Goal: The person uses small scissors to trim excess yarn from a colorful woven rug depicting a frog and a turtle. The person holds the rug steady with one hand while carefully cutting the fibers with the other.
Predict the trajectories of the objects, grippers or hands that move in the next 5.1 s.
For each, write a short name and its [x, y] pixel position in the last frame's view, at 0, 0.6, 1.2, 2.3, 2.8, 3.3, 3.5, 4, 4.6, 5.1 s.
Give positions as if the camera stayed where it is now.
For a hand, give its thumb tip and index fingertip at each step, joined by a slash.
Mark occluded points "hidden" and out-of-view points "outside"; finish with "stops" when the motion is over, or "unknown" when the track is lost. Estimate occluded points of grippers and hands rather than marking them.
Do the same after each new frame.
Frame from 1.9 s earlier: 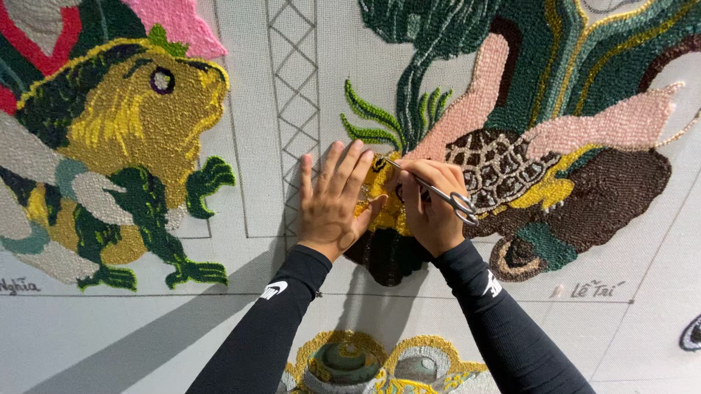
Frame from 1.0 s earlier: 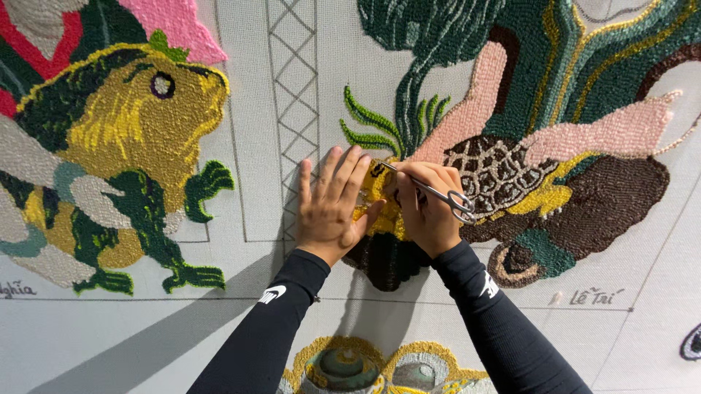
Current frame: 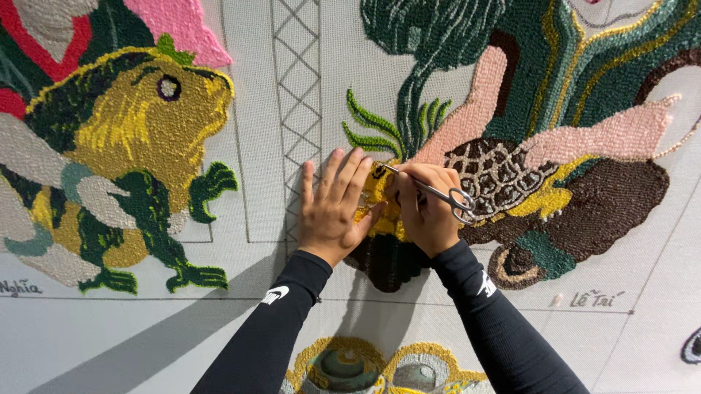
small metal scissors: [432, 190] [429, 194] [428, 195] [426, 196] [422, 196] [430, 208] [423, 216] [425, 217] [419, 202] [424, 202]
left hand: [378, 206]/[368, 161] [380, 205]/[365, 158] [384, 203]/[366, 158] [387, 203]/[365, 159] [386, 202]/[367, 161] [387, 208]/[365, 161] [382, 204]/[353, 158] [388, 210]/[354, 157] [385, 207]/[359, 157] [383, 211]/[363, 161]
right hand: [401, 175]/[402, 169] [399, 175]/[398, 170] [396, 177]/[396, 171] [394, 176]/[394, 168] [392, 177]/[391, 170] [399, 185]/[396, 179] [390, 196]/[390, 189] [395, 197]/[395, 191] [390, 187]/[390, 183] [392, 187]/[392, 183]

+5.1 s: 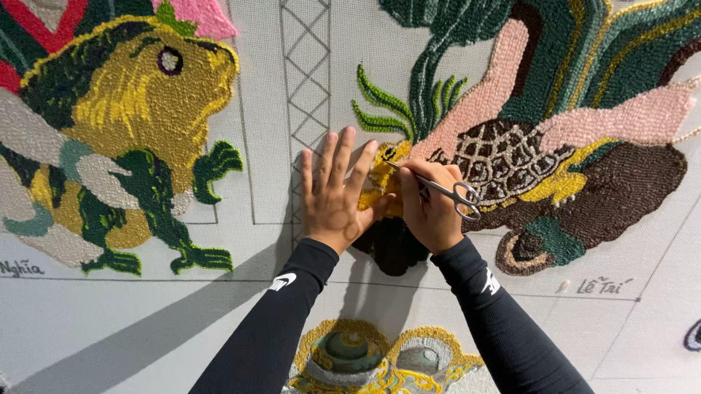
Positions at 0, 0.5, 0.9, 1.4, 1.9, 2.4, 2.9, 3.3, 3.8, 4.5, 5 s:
left hand: [392, 196]/[373, 143] [365, 184]/[372, 143] [391, 198]/[374, 144] [357, 185]/[383, 146] [392, 197]/[386, 147] [381, 199]/[386, 147] [367, 195]/[384, 147] [383, 204]/[384, 147] [360, 190]/[383, 144] [378, 206]/[382, 149] [384, 206]/[384, 147]

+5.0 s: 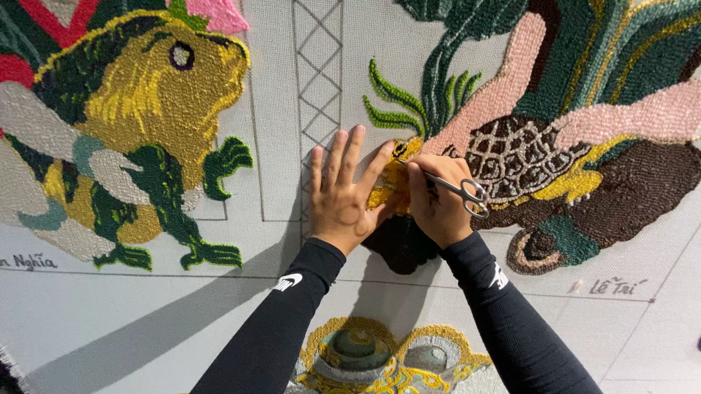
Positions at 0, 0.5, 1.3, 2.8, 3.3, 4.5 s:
small metal scissors: [449, 185] [451, 184] [449, 185] [468, 183] [456, 182] [445, 178]
left hand: [391, 205]/[393, 145] [384, 207]/[390, 147] [390, 201]/[389, 145] [402, 167]/[380, 128] [397, 168]/[373, 123] [390, 172]/[374, 123]
right hand: [412, 165]/[413, 164] [413, 165]/[413, 162] [410, 165]/[411, 162] [432, 172]/[432, 160] [422, 171]/[422, 161] [416, 166]/[416, 158]

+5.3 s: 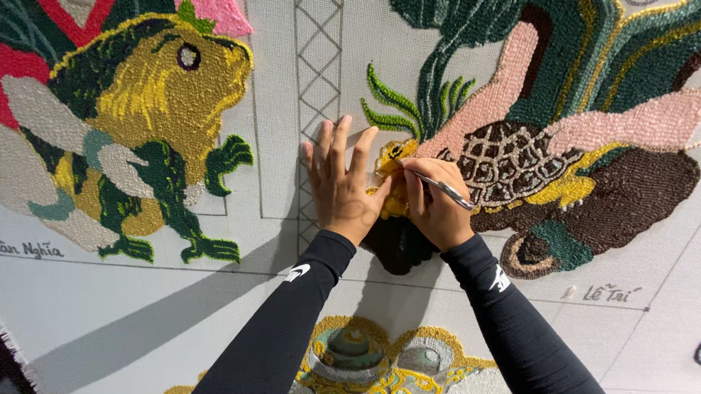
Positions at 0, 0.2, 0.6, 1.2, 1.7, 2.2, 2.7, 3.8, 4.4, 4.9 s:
small metal scissors: [438, 185] [445, 187] [441, 187] [443, 188] [442, 186] [440, 189] [435, 186] [443, 186] [440, 192] [461, 193]
left hand: [390, 178]/[373, 129] [392, 177]/[374, 129] [390, 178]/[373, 129] [391, 179]/[374, 130] [391, 178]/[372, 129] [389, 181]/[391, 141] stops
right hand: [411, 171]/[411, 165] [415, 174]/[416, 165] [412, 173]/[414, 165] [415, 175]/[417, 167] [413, 173]/[416, 165] [410, 176]/[411, 168] [407, 173]/[407, 167] [412, 176]/[412, 169] [408, 177]/[409, 172] [432, 177]/[432, 167]

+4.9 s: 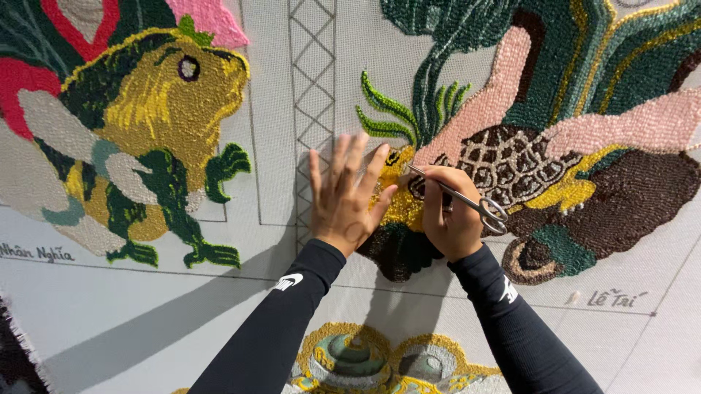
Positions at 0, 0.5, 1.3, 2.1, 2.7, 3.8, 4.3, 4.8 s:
small metal scissors: [460, 197] [464, 199] [453, 199] [445, 203] [443, 202] [436, 202] [433, 201] [436, 207]
left hand: [393, 186]/[385, 147] [404, 229]/[402, 185] [408, 225]/[402, 179] [407, 226]/[398, 191] [406, 225]/[398, 189] [402, 238]/[394, 189] [407, 235]/[390, 194] [405, 237]/[396, 191]
right hand: [430, 181]/[430, 172] [432, 182]/[434, 175] [423, 181]/[423, 173] [416, 190]/[416, 181] [413, 188]/[414, 182] [405, 187]/[404, 181] stops

